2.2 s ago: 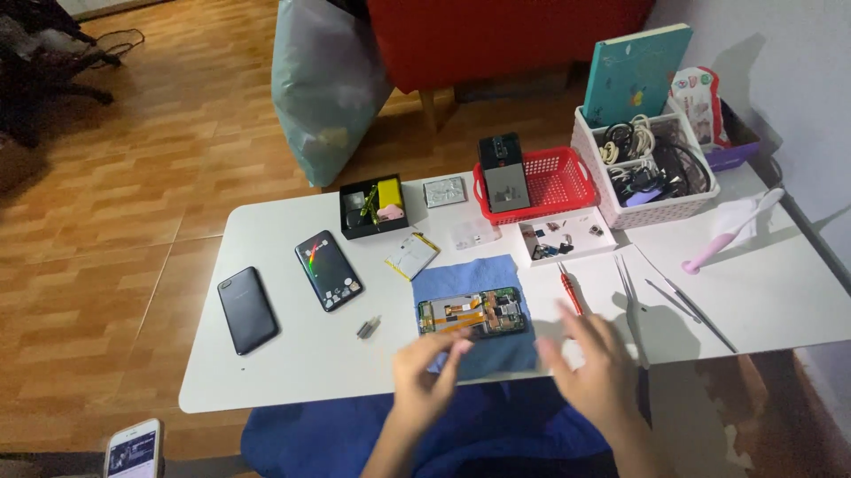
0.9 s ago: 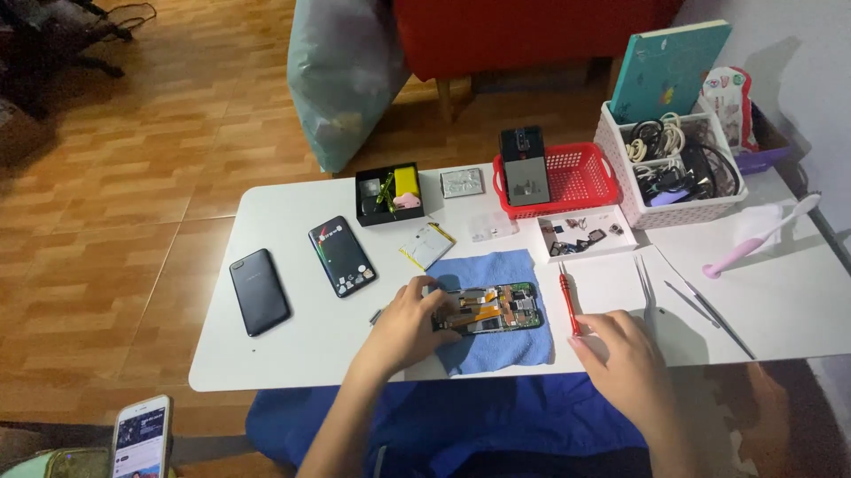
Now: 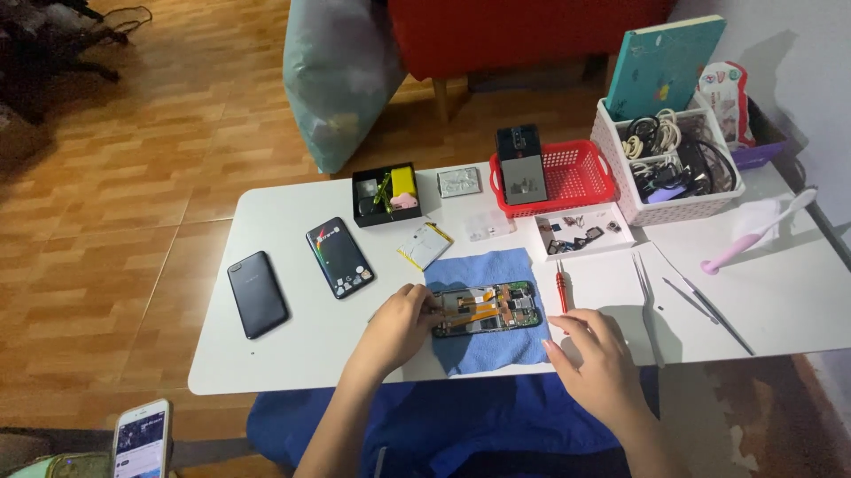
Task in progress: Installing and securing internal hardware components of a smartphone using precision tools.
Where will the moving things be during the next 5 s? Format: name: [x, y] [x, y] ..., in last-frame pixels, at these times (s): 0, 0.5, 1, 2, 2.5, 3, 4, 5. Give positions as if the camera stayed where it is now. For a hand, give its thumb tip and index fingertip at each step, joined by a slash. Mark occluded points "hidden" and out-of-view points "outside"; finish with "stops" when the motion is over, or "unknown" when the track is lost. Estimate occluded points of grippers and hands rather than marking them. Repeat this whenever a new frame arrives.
orange flex ribbon cable: [475, 316] [451, 321] hidden hidden hidden hidden [569, 227] [585, 226]
left hand: [436, 317]/[428, 310] [435, 331]/[433, 319] [434, 330]/[436, 323] [444, 329]/[434, 305] [446, 330]/[435, 322] [444, 329]/[451, 322] [443, 336]/[437, 321] [445, 339]/[423, 298]
right hand: [547, 344]/[552, 320] [465, 327]/[460, 321] [448, 315]/[449, 321] [460, 313]/[466, 315] [466, 320]/[469, 324] [468, 340]/[468, 331] [578, 223]/[569, 224] [495, 333]/[479, 280]

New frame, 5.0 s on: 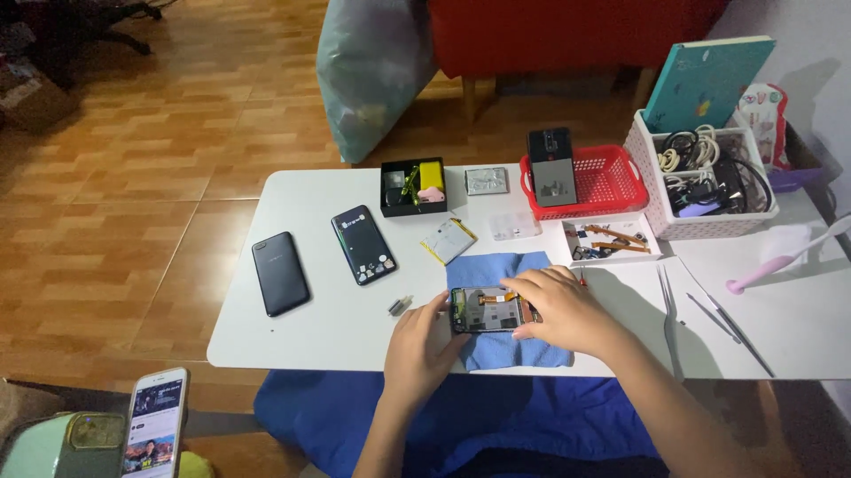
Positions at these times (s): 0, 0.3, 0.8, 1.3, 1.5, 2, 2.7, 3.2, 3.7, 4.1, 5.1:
small green circuit board: [459, 307] [459, 307] [459, 307] [459, 307] [459, 307] [457, 309] [482, 298] [494, 277] [513, 235] [520, 225] hidden
phone motherboard: hidden hidden hidden hidden hidden hidden [531, 301] [533, 300] [536, 300] [536, 298] [626, 238]
left hand: [465, 337]/[446, 294] [463, 336]/[444, 295] [453, 337]/[431, 291] [457, 340]/[438, 295] [461, 336]/[446, 299] [470, 332]/[457, 298] [474, 307]/[479, 302] [488, 288]/[495, 282] [500, 257]/[508, 248] [513, 249]/[521, 239] [536, 272]/[537, 252]
right hand: [515, 336]/[502, 282] [499, 329]/[491, 298] [482, 327]/[488, 331] [478, 311]/[488, 314] [480, 309]/[489, 312] [485, 311]/[491, 315] [534, 324]/[529, 318] [526, 315]/[533, 315] [508, 332]/[526, 286] [529, 292]/[535, 293] [650, 301]/[644, 281]

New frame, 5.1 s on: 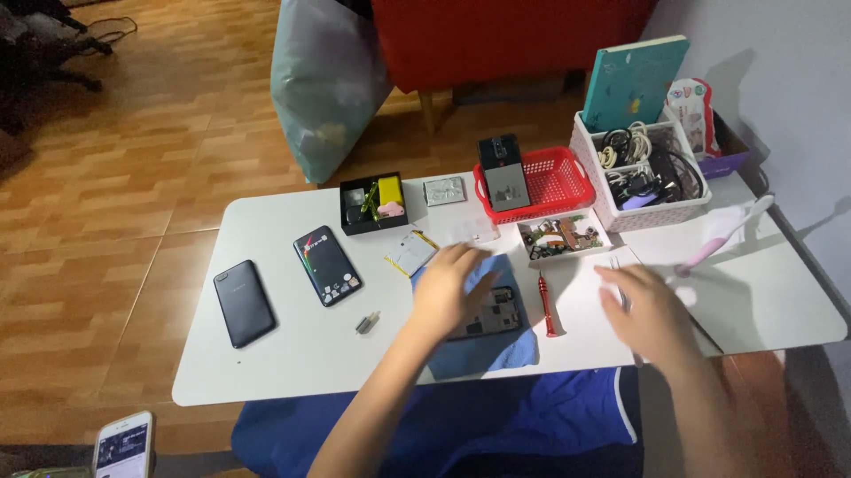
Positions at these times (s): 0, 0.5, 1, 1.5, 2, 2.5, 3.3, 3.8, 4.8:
phone midframe chassis: [479, 316] [471, 318] [474, 316] [477, 330] [551, 311] [556, 299] [552, 291] [463, 324] [458, 328]
phone display panel: hidden hidden hidden [474, 308] [472, 318] [475, 318] [346, 315] [294, 331] [302, 336]
blue cloth: [476, 317] [476, 317] [476, 317] [476, 317] [476, 317] [476, 317] [476, 317] [476, 317] [456, 325]
left hand: [493, 276]/[492, 257] [458, 345]/[436, 295] [452, 349]/[446, 292] [464, 364]/[459, 319] [456, 339]/[432, 303] [463, 355]/[434, 301] [343, 334]/[338, 328] [307, 347]/[267, 328] [436, 383]/[448, 379]
right hand: [603, 294]/[596, 275] [545, 356]/[551, 319] [508, 327]/[507, 282] [519, 329]/[520, 324] [595, 335]/[603, 315] [591, 328]/[597, 316] [590, 320]/[596, 310] [500, 307]/[487, 284] [485, 322]/[480, 292]

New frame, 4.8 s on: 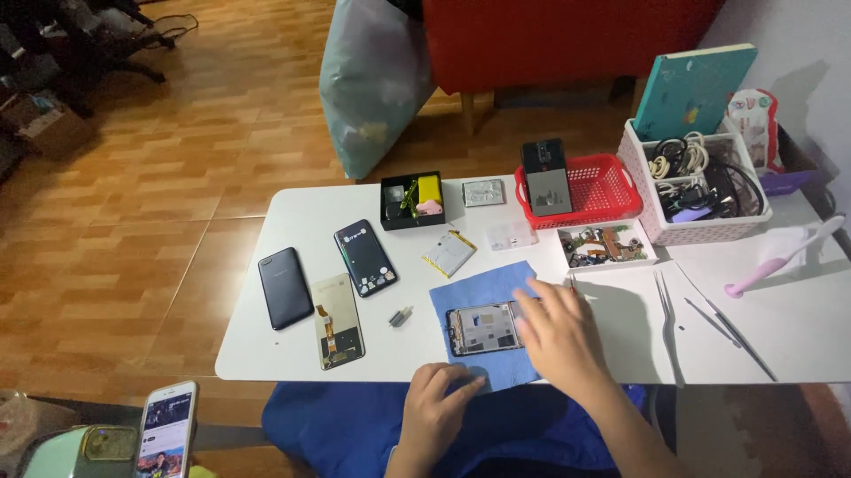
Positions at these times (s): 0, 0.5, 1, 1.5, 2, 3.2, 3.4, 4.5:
phone midframe chassis: [492, 328] [490, 334] [506, 353] [500, 355] [509, 339] [513, 322] stops
blue cloth: [489, 325] [485, 328] [494, 337] [496, 337] [501, 327] [512, 315] stops
pink and white toothbrush: [785, 259] [785, 259] [785, 259] [785, 259] [785, 259] [802, 276] outside [569, 346]
left hand: [469, 380]/[481, 377] [466, 365]/[444, 315] [471, 388]/[456, 309] [471, 405]/[457, 307] [488, 372]/[462, 294] [490, 350]/[472, 303] stops
right hand: [520, 324]/[517, 293] [497, 360]/[491, 315] [518, 383]/[498, 334] [515, 379]/[496, 329] [521, 368]/[512, 311] [761, 270]/[738, 273] outside [577, 370]/[569, 338]

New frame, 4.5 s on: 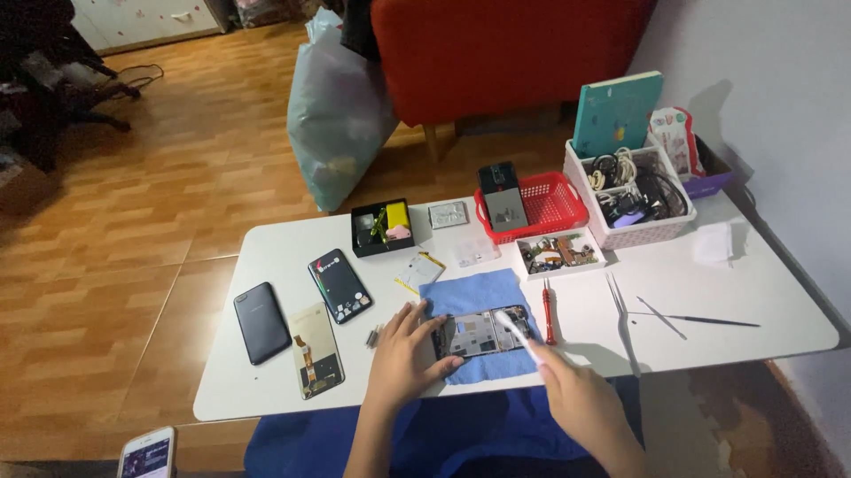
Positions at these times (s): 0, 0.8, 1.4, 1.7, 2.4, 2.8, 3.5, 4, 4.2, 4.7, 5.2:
pink and white toothbrush: [532, 349] [559, 353] [537, 350] [516, 353] [547, 340] [532, 356] [513, 354] [516, 370] [514, 368] [508, 372] [507, 369]
left hand: [461, 360]/[443, 317] [462, 359]/[444, 317] [460, 358]/[442, 317] [460, 360]/[442, 319] [461, 363]/[443, 319] [462, 361]/[444, 319] [461, 362]/[444, 318] [461, 365]/[444, 320] [460, 364]/[443, 320] [450, 364]/[431, 331] [197, 422]/[177, 438]
right hand: [544, 372]/[535, 343] [581, 384]/[563, 356] [560, 370]/[539, 346] [548, 373]/[525, 346] [570, 367]/[553, 337] [561, 389]/[539, 363] [544, 374]/[521, 348] [549, 391]/[526, 364] [547, 382]/[523, 363] [540, 381]/[518, 363] [542, 377]/[520, 360]

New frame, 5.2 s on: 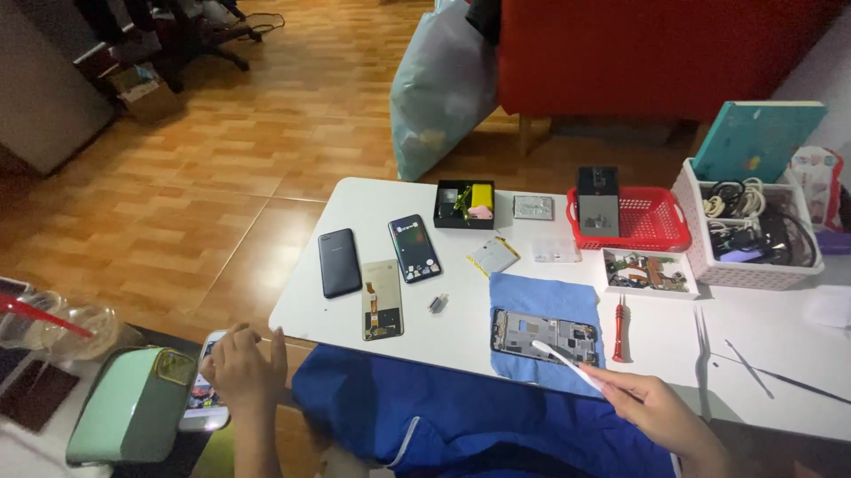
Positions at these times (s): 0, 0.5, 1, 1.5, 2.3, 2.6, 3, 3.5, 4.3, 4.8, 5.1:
pink and white toothbrush: [574, 368] [578, 367] [580, 368] [581, 368] [581, 368] [582, 368] [583, 369] [597, 357] [553, 355] stops
left hand: [275, 331]/[256, 340] [229, 360]/[215, 393] [234, 355]/[211, 388] [244, 354]/[205, 384] [262, 368]/[224, 380] [258, 385]/[208, 412] [298, 354]/[273, 363] [302, 342]/[269, 346] [288, 370]/[227, 384] [276, 366]/[249, 379] [278, 380]/[218, 403]
right hand: [604, 388]/[582, 366] [605, 389]/[585, 365] [608, 388]/[588, 366] [609, 389]/[589, 366] [610, 390]/[592, 367] [610, 388]/[590, 366] [611, 391]/[592, 368] [622, 384]/[605, 359] [574, 378]/[558, 357] [572, 375]/[558, 347] [576, 375]/[560, 347]

